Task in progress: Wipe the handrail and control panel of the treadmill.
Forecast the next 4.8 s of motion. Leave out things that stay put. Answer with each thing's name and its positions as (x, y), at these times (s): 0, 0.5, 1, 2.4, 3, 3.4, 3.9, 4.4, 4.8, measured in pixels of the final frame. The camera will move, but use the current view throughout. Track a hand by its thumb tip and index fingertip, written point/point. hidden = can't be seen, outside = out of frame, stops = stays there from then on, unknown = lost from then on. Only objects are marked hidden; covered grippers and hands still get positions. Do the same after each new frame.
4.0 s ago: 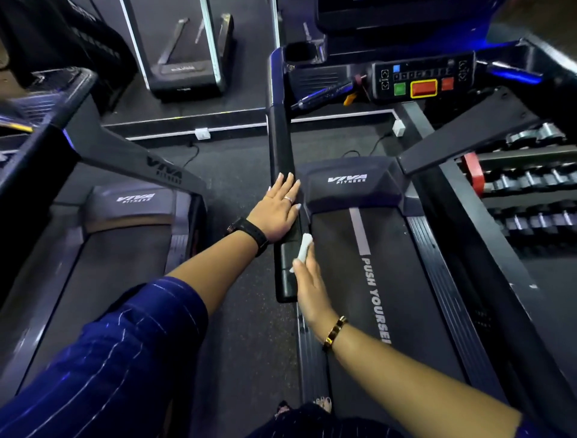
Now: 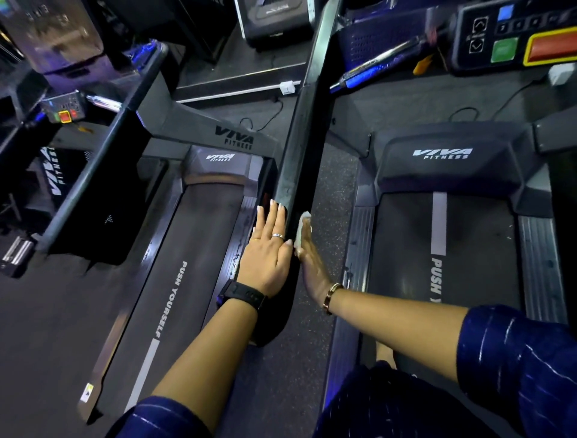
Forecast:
white cleaning wipe: hidden hidden (311, 197) (316, 179) (311, 160) (317, 151) (314, 132) (321, 139) (323, 134)

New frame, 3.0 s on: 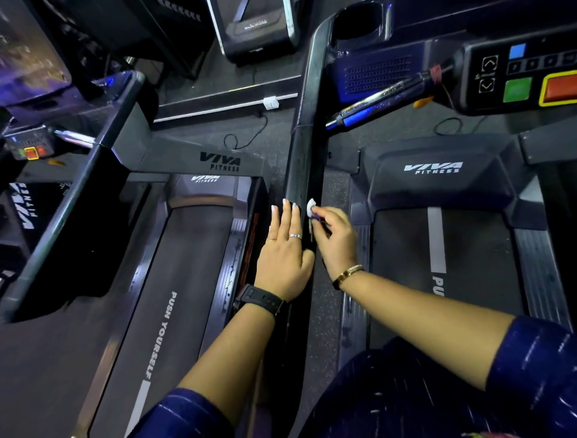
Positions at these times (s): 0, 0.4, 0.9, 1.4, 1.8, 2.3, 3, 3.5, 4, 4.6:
white cleaning wipe: (312, 210) (317, 198) (312, 179) (320, 183) (321, 177) (325, 171) (319, 154) (315, 114) (339, 113) (337, 129)
left hand: (302, 247)/(291, 205) (302, 244)/(292, 203) (305, 234)/(296, 193) (306, 221)/(298, 182) (308, 206)/(300, 169) (311, 181)/(301, 146) (313, 172)/(303, 138) (316, 145)/(305, 118) (313, 148)/(304, 118) (316, 145)/(310, 118)
right hand: (317, 224)/(316, 213) (318, 207)/(315, 200) (320, 188)/(315, 182) (324, 190)/(320, 186) (325, 179)/(322, 175) (328, 178)/(324, 172) (325, 162)/(324, 147) (309, 120)/(309, 122) (349, 130)/(344, 106) (343, 125)/(343, 114)

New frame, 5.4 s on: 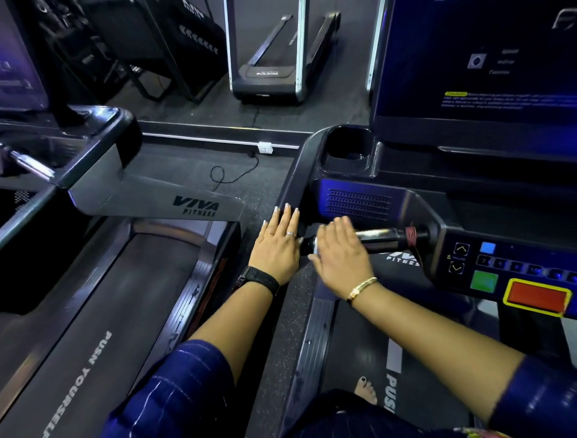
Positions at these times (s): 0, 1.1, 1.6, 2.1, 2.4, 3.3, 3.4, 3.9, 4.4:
white cleaning wipe: (316, 246) (357, 240) (386, 242) (370, 245) (360, 247) (323, 243) (334, 243) (378, 242) (327, 250)
left hand: (297, 235)/(293, 206) (297, 234)/(293, 206) (299, 237)/(292, 208) (297, 239)/(291, 211) (296, 239)/(290, 210) (289, 239)/(285, 212) (288, 241)/(286, 213) (288, 243)/(287, 213) (293, 245)/(287, 210)
right hand: (317, 255)/(329, 231) (365, 249)/(369, 231) (394, 252)/(403, 220) (324, 264)/(308, 234) (364, 261)/(373, 224) (330, 232)/(339, 230) (355, 228)/(365, 231) (381, 255)/(402, 229) (328, 250)/(323, 220)

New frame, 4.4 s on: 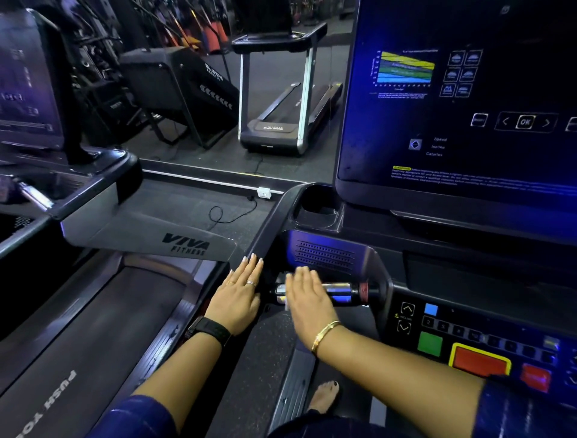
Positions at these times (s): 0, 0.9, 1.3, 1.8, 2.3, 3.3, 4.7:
white cleaning wipe: (288, 300) (312, 228) (300, 211) (332, 224) (347, 213) (337, 191) (343, 170)
left hand: (255, 292)/(255, 257) (279, 250)/(280, 220) (280, 245)/(283, 216) (290, 230)/(287, 209) (290, 221)/(287, 204) (291, 213)/(288, 198) (306, 208)/(295, 187)
right hand: (289, 299)/(286, 269) (312, 246)/(312, 220) (290, 244)/(300, 206) (339, 227)/(346, 223) (364, 211)/(358, 211) (339, 205)/(332, 189) (339, 191)/(350, 184)

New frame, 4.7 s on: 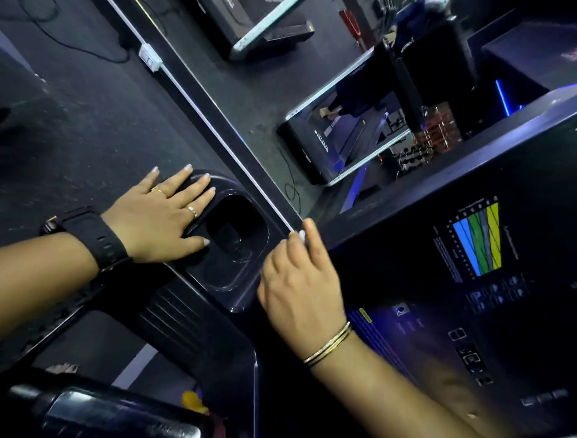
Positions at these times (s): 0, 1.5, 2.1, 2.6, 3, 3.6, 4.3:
white cleaning wipe: (301, 237) (477, 127) (505, 108) (555, 80) outside outside outside
left hand: (212, 234)/(216, 181) (341, 240)/(351, 196) (395, 220)/(404, 169) (443, 188)/(459, 133) (522, 155)/(539, 86) outside outside
right hand: (277, 264)/(293, 260) (496, 125)/(488, 127) (508, 121)/(499, 119) outside/(548, 86) outside outside outside

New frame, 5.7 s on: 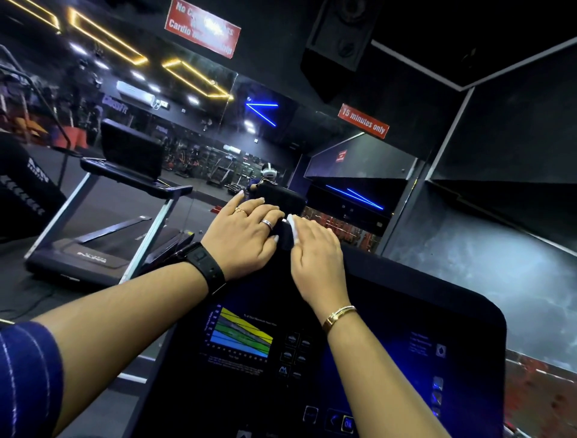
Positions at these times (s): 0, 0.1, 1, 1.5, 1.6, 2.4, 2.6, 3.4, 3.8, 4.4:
white cleaning wipe: (292, 227) (298, 231) (352, 248) (433, 278) (436, 283) (490, 312) (494, 323) (466, 332) (485, 327) (444, 321)
left hand: (275, 235)/(272, 214) (277, 236)/(273, 216) (310, 247)/(298, 230) (335, 257)/(320, 239) (340, 259)/(325, 240) (385, 284)/(376, 253) (405, 304)/(401, 267) (393, 326)/(393, 290) stops
right hand: (300, 241)/(292, 217) (301, 243)/(296, 220) (359, 267)/(354, 233) (429, 302)/(441, 276) (424, 306)/(438, 278) (478, 332)/(494, 305) (483, 344)/(497, 311) (457, 373)/(467, 326) (460, 351)/(481, 314) (435, 361)/(442, 315)

